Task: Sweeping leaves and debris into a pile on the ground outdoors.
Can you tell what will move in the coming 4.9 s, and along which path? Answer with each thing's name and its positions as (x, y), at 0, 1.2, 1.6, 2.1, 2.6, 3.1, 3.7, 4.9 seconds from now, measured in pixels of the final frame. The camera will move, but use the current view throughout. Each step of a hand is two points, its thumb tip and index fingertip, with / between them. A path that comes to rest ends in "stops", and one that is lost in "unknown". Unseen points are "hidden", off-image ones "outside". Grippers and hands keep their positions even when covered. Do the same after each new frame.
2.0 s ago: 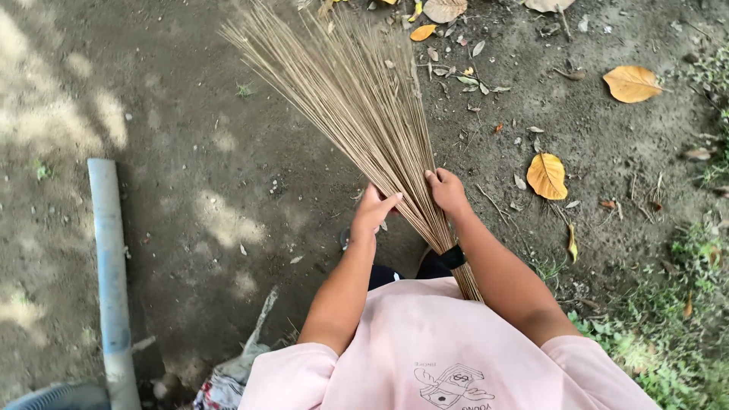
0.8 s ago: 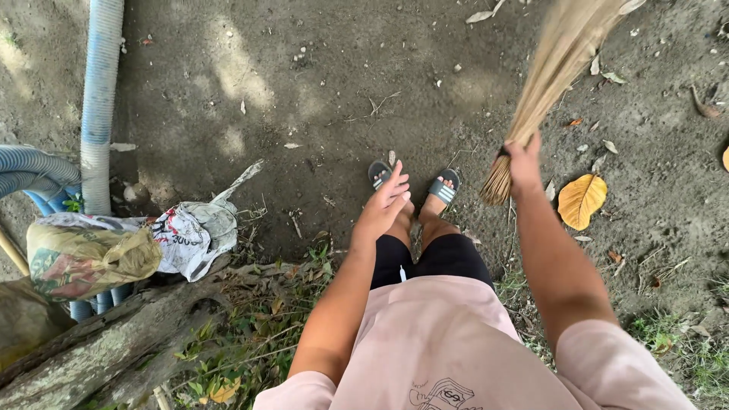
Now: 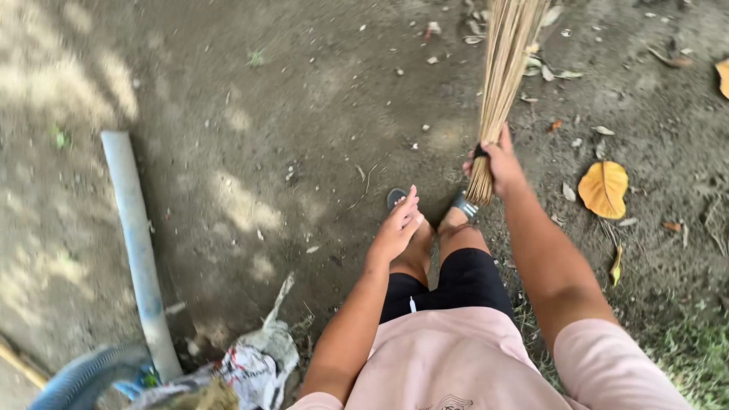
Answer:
stick broom with black band: (501, 85) (615, 154) (565, 228) (581, 245) (549, 107) (530, 203) (597, 114) (675, 239)
left hand: (420, 216)/(412, 186) (601, 201)/(624, 190) (612, 191)/(640, 181) (610, 185)/(637, 178) (572, 204)/(598, 197) (556, 149)/(583, 139) (581, 13)/outside outside
right hand: (481, 144)/(499, 119) (569, 200)/(572, 194) (538, 211)/(534, 217) (530, 235)/(529, 252) (492, 157)/(493, 151) (500, 179)/(499, 199) (543, 102)/(552, 124) (652, 231)/(644, 235)

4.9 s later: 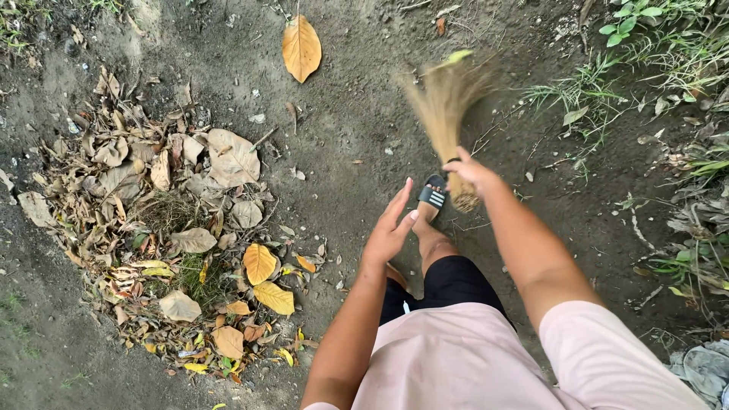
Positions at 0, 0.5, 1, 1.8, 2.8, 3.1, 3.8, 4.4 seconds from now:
stick broom with black band: (447, 131) (502, 64) (348, 94) outside outside (231, 107) (203, 52) (149, 5)
left hand: (417, 214)/(409, 182) (416, 149)/(409, 120) (384, 72)/(377, 37) outside (248, 42)/(227, 31) (212, 90)/(195, 84) (151, 64)/(141, 67) (115, 65)/(102, 76)
right hand: (445, 168)/(450, 148) (477, 130)/(499, 104) (401, 136)/(401, 116) (396, 10)/outside (317, 9)/outside (253, 103)/(253, 95) (219, 65)/(225, 55) (170, 12)/(170, 11)

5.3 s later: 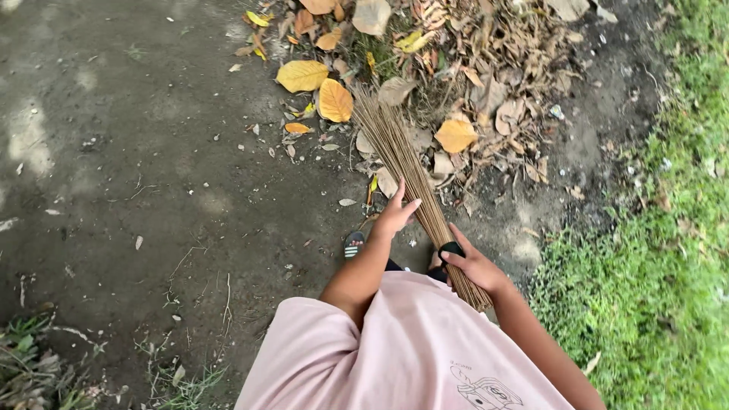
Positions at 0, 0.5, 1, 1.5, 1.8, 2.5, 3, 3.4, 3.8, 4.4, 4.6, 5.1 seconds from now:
stick broom with black band: (416, 188) (447, 119) (420, 156) (378, 202) (373, 207) (334, 225) (327, 240) (309, 280) (366, 294) (434, 159) (395, 210) (379, 167)
left hand: (419, 200)/(401, 177) (454, 147)/(420, 106) (436, 207)/(403, 172) (403, 258)/(343, 228) (396, 252)/(327, 227) (377, 273)/(319, 256) (358, 279)/(308, 267) (354, 280)/(314, 294) (390, 299)/(377, 305) (434, 226)/(418, 218) (428, 226)/(409, 219) (377, 237)/(364, 230)
right hand: (442, 256)/(451, 225) (489, 175)/(470, 159) (435, 183)/(427, 183) (403, 214)/(391, 211) (404, 221)/(389, 216) (384, 240)/(377, 246) (386, 261)/(379, 267) (391, 305)/(390, 304) (399, 301)/(404, 310) (463, 192)/(462, 178) (433, 225)/(422, 218) (405, 174)/(404, 170)

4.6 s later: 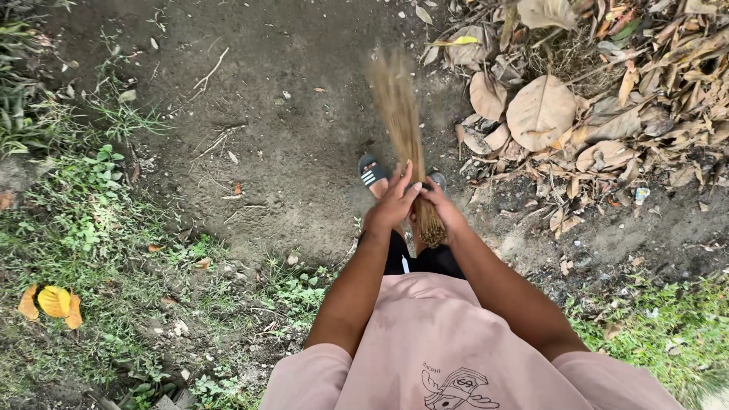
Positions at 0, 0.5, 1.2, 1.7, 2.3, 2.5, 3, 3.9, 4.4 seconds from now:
stick broom with black band: (408, 142) (438, 84) (334, 80) outside outside outside outside outside outside
left hand: (420, 186)/(411, 163) (366, 151)/(361, 132) (358, 99)/(352, 78) (392, 35)/(388, 14) outside outside outside outside outside
right hand: (425, 190)/(424, 174) (453, 117)/(457, 112) (364, 104)/(361, 100) (452, 39)/(463, 37) outside outside outside outside outside

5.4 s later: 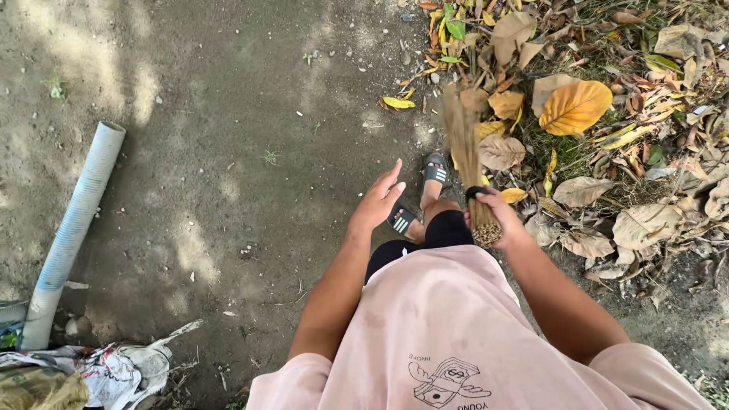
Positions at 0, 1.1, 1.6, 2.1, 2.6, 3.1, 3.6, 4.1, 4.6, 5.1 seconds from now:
stick broom with black band: (467, 159) (478, 60) (394, 48) (438, 9) outside outside outside outside outside outside
left hand: (403, 183)/(399, 160) (408, 90)/(403, 70) (349, 32)/(347, 10) outside outside outside outside outside outside outside
right hand: (479, 195)/(481, 185) (482, 99)/(489, 95) (400, 65)/(404, 69) (427, 43)/(432, 46) (417, 1)/(417, 7) outside outside outside outside outside

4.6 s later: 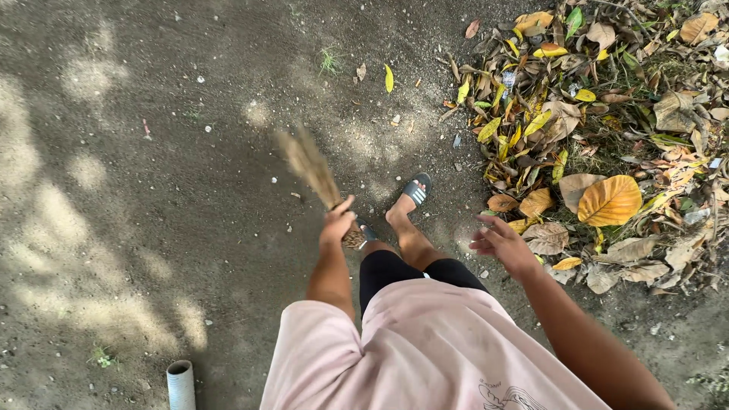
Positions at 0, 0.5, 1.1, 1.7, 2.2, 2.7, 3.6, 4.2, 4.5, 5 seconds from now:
stick broom with black band: (320, 184) (521, 145) (316, 79) (520, 90) (481, 73) (606, 102) outside outside outside outside
left hand: (353, 216)/(350, 197) (482, 223)/(499, 195) (323, 119)/(324, 102) (378, 79)/(386, 66) (458, 78)/(463, 66) (531, 63)/(532, 55) outside outside outside outside
right hand: (484, 228)/(475, 218) (489, 204)/(491, 194) (332, 115)/(333, 110) (482, 118)/(492, 114) (472, 96)/(469, 96) (571, 122)/(582, 134) outside outside outside outside

